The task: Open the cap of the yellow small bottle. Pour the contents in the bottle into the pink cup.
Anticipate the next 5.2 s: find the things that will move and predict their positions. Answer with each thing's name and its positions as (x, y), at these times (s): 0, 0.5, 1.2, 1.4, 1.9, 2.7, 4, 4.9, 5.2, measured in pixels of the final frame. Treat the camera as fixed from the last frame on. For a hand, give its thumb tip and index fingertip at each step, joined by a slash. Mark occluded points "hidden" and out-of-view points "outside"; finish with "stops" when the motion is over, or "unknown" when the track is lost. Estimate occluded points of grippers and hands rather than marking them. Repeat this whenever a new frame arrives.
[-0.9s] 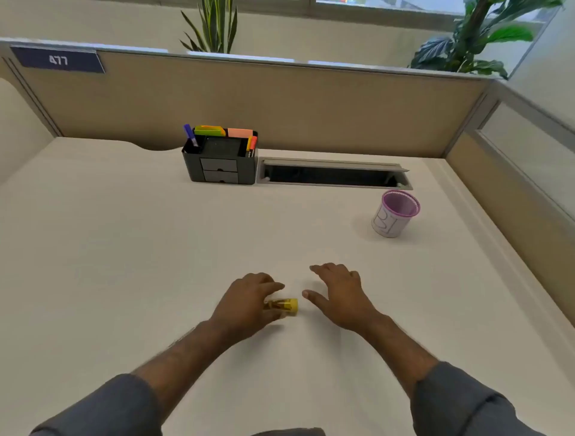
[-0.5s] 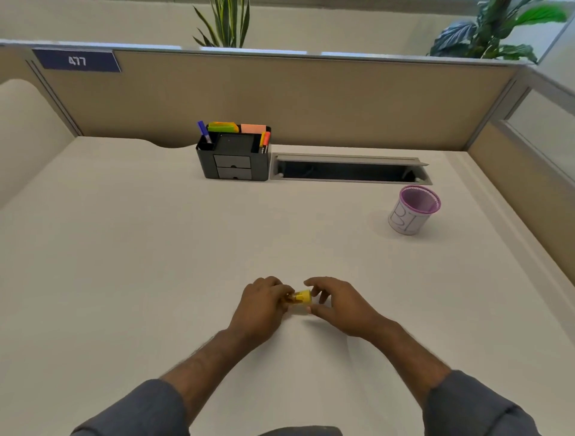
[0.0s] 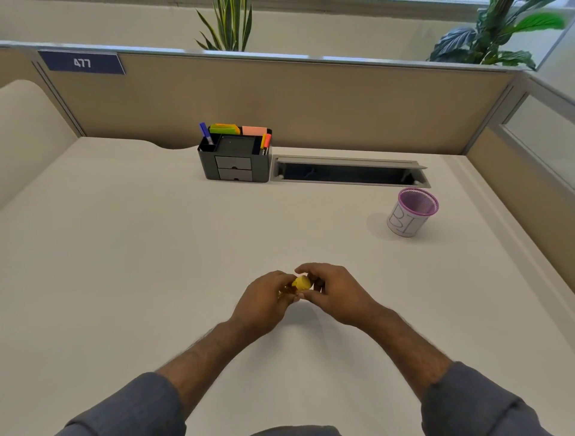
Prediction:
small clear yellow bottle: (290, 287) (289, 282) (290, 281) (290, 279) (285, 279) (312, 264) (431, 201) (437, 199) (435, 194)
yellow bottle cap: (303, 283) (303, 277) (312, 270) (313, 272) (317, 285) (322, 284) stops
left hand: (298, 292)/(300, 281) (295, 285)/(298, 278) (293, 288)/(294, 278) (292, 287)/(295, 276) (287, 289)/(288, 276) (320, 275)/(312, 259) (300, 264)/(285, 240) stops
right hand: (300, 292)/(295, 278) (300, 281)/(301, 278) (311, 279)/(308, 265) (313, 282)/(312, 266) (316, 291)/(315, 279) (313, 280)/(315, 256) (437, 210)/(438, 195) (448, 208)/(440, 196) (447, 204)/(440, 192)

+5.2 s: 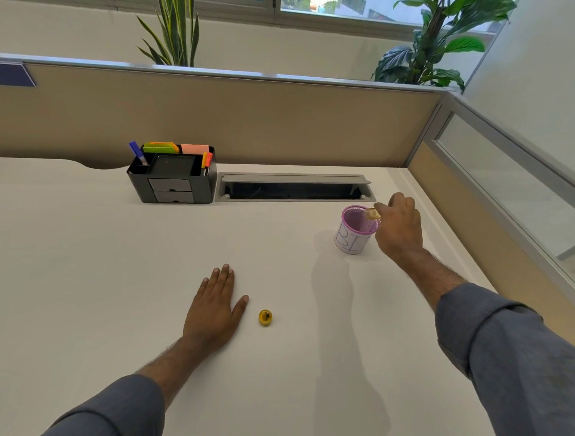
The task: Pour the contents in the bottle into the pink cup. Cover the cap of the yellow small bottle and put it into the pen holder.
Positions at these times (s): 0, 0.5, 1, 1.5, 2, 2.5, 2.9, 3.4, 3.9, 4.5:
small clear yellow bottle: (374, 214) (376, 214) (361, 212) (297, 227) (238, 246) (230, 243) (231, 238) (224, 229) (188, 174) (176, 170)
yellow bottle cap: (265, 317) (265, 317) (263, 318) (241, 251) (207, 250) (207, 245) (209, 240) (204, 229) (170, 171) (162, 168)
left hand: (243, 295)/(228, 268) (247, 295)/(239, 270) (270, 323)/(266, 311) (251, 259)/(242, 237) (213, 256)/(211, 238) (212, 254)/(210, 233) (213, 249)/(212, 229) (207, 233)/(205, 215) (170, 181)/(169, 159) (157, 170)/(162, 159)
right hand: (386, 222)/(379, 210) (383, 219)/(380, 206) (357, 224)/(361, 212) (304, 237)/(305, 225) (252, 243)/(240, 236) (239, 228)/(234, 242) (237, 221)/(233, 238) (228, 212)/(224, 227) (197, 174)/(194, 168) (179, 171)/(178, 162)

